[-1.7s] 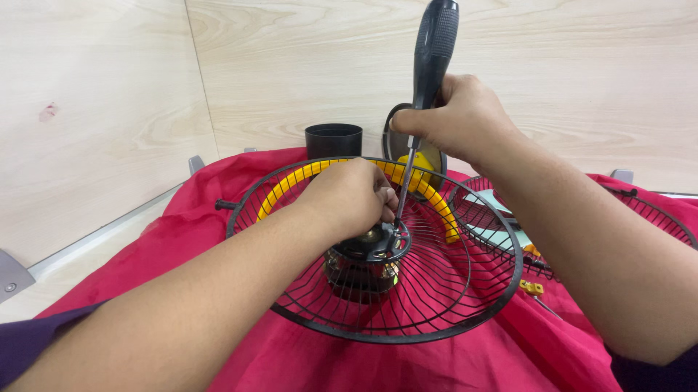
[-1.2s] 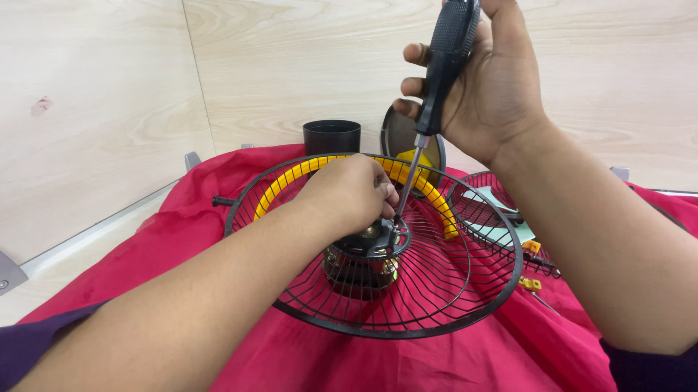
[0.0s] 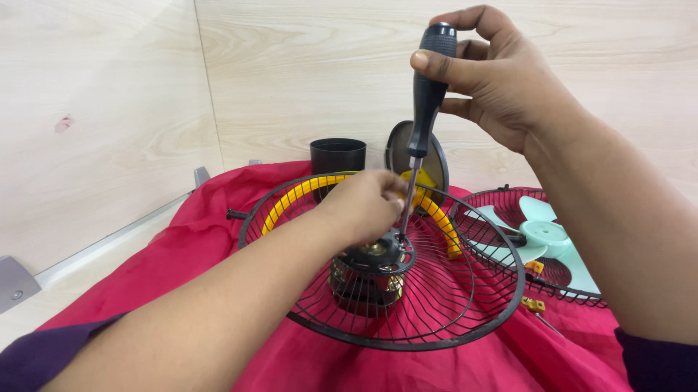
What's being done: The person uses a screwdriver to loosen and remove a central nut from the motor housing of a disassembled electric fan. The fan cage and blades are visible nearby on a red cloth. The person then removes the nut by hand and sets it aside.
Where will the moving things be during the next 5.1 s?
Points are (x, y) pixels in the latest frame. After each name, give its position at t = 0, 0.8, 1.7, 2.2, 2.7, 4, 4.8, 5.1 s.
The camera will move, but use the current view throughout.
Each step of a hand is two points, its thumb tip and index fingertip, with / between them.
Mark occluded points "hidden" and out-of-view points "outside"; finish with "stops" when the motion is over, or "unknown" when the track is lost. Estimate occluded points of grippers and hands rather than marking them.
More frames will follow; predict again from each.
black-handled screwdriver: (423, 125) (412, 128) (423, 130) (415, 129) (417, 130) (417, 125) (424, 123) (440, 126)
left hand: (404, 201)/(408, 192) (417, 176)/(399, 178) (383, 213)/(395, 206) (378, 211)/(385, 202) (381, 214)/(383, 201) (398, 269)/(375, 226) (399, 271)/(375, 226) (393, 271)/(370, 227)
right hand: (422, 64)/(438, 26) (431, 133)/(397, 132) (426, 148)/(406, 117) (400, 155)/(407, 115) (393, 152)/(400, 140) (408, 128)/(396, 120) (400, 143)/(416, 133) (403, 144)/(430, 144)

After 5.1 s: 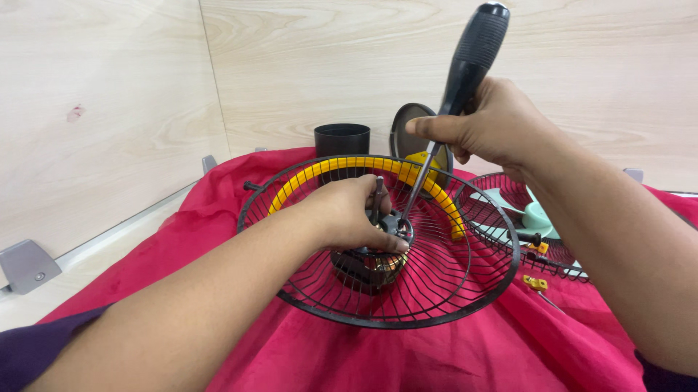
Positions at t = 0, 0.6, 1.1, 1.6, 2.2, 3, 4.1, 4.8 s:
black-handled screwdriver: (450, 109) (427, 109) (428, 112) (437, 113) (424, 109) (430, 112) (441, 110) (430, 116)
right hand: (412, 127)/(439, 127) (391, 115)/(394, 111) (431, 123)/(409, 113) (424, 132)/(436, 123) (390, 132)/(401, 104) (432, 122)/(420, 117) (414, 125)/(438, 118) (431, 115)/(421, 103)

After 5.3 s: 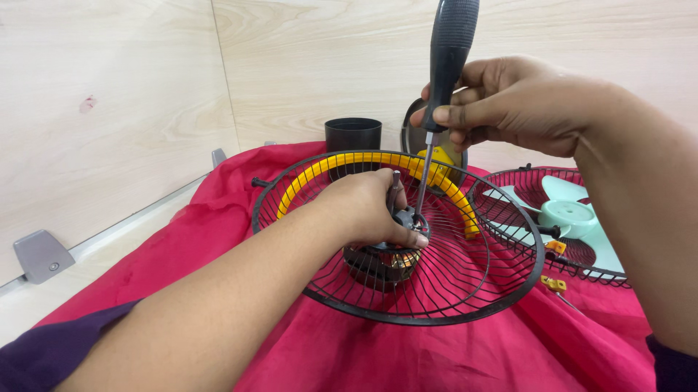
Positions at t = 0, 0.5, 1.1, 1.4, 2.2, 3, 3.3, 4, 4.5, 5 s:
black-handled screwdriver: (437, 105) (449, 104) (448, 101) (454, 103) (456, 102) (438, 107) (445, 104) (448, 103) (444, 104) (450, 107)
right hand: (440, 116)/(424, 103) (424, 119)/(441, 89) (435, 97)/(426, 103) (456, 107)/(436, 100) (435, 120)/(444, 109) (414, 113)/(431, 95) (421, 98)/(419, 85) (435, 42)/(443, 65) (460, 61)/(432, 54) (460, 111)/(431, 77)

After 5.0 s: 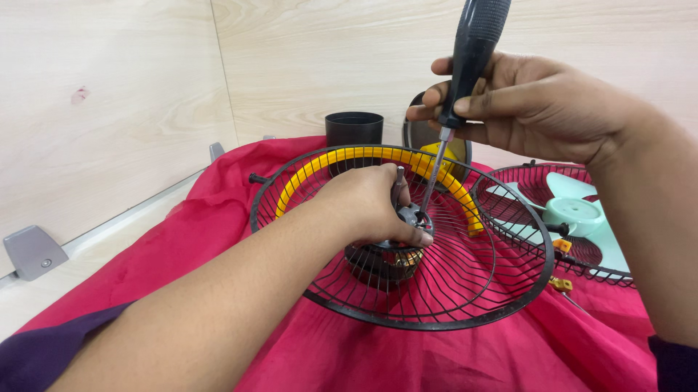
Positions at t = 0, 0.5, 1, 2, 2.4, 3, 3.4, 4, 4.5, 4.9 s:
black-handled screwdriver: (456, 100) (450, 95) (426, 89) (444, 100) (452, 98) (442, 94) (473, 101) (454, 100) (462, 103) (449, 102)
right hand: (467, 105)/(436, 68) (447, 111)/(442, 79) (411, 107)/(408, 79) (455, 112)/(425, 95) (457, 115)/(437, 107) (442, 115)/(429, 111) (447, 122)/(467, 121) (419, 127)/(441, 96) (483, 77)/(435, 92) (452, 102)/(423, 105)

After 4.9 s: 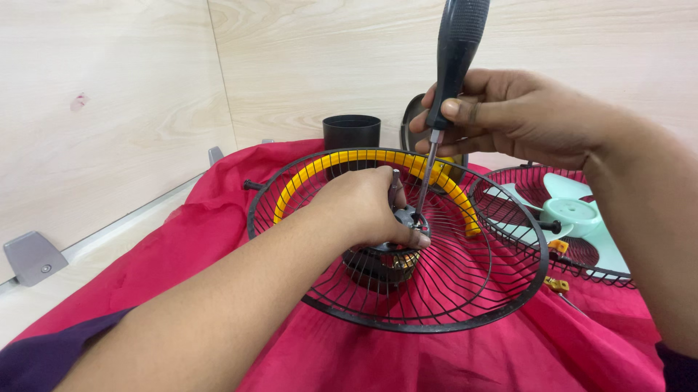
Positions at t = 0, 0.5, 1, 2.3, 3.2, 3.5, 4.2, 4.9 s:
black-handled screwdriver: (444, 105) (465, 109) (484, 124) (450, 104) (445, 104) (452, 108) (434, 89) (444, 75)
left hand: (425, 252)/(391, 209) (423, 251)/(390, 208) (422, 250)/(389, 206) (425, 251)/(391, 208) (424, 251)/(390, 208) (420, 250)/(386, 210) (486, 42)/(442, 44) (490, 17)/(452, 23)
right hand: (446, 104)/(419, 107) (481, 109)/(456, 100) (489, 119)/(483, 110) (460, 112)/(440, 74) (440, 119)/(434, 101) (434, 123)/(443, 105) (438, 111)/(419, 93) (420, 157)/(405, 148)

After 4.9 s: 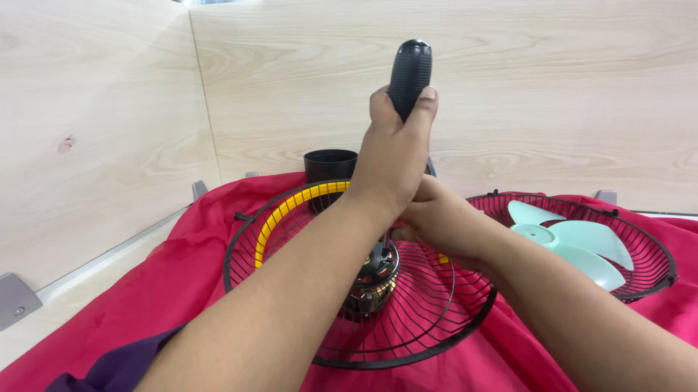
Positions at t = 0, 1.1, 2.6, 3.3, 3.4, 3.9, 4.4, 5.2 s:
black-handled screwdriver: (401, 136) (378, 147) (422, 145) (362, 152) (371, 150) (396, 149) (402, 147) (417, 145)
left hand: (432, 94)/(406, 93) (373, 74)/(385, 101) (404, 81)/(446, 122) (367, 84)/(376, 109) (372, 92)/(380, 111) (394, 90)/(402, 93) (390, 80)/(425, 118) (400, 88)/(439, 130)
right hand: (387, 204)/(374, 195) (387, 234)/(354, 218) (390, 240)/(368, 222) (389, 240)/(353, 216) (390, 241)/(352, 218) (388, 240)/(363, 225) (390, 244)/(367, 228) (390, 238)/(362, 225)

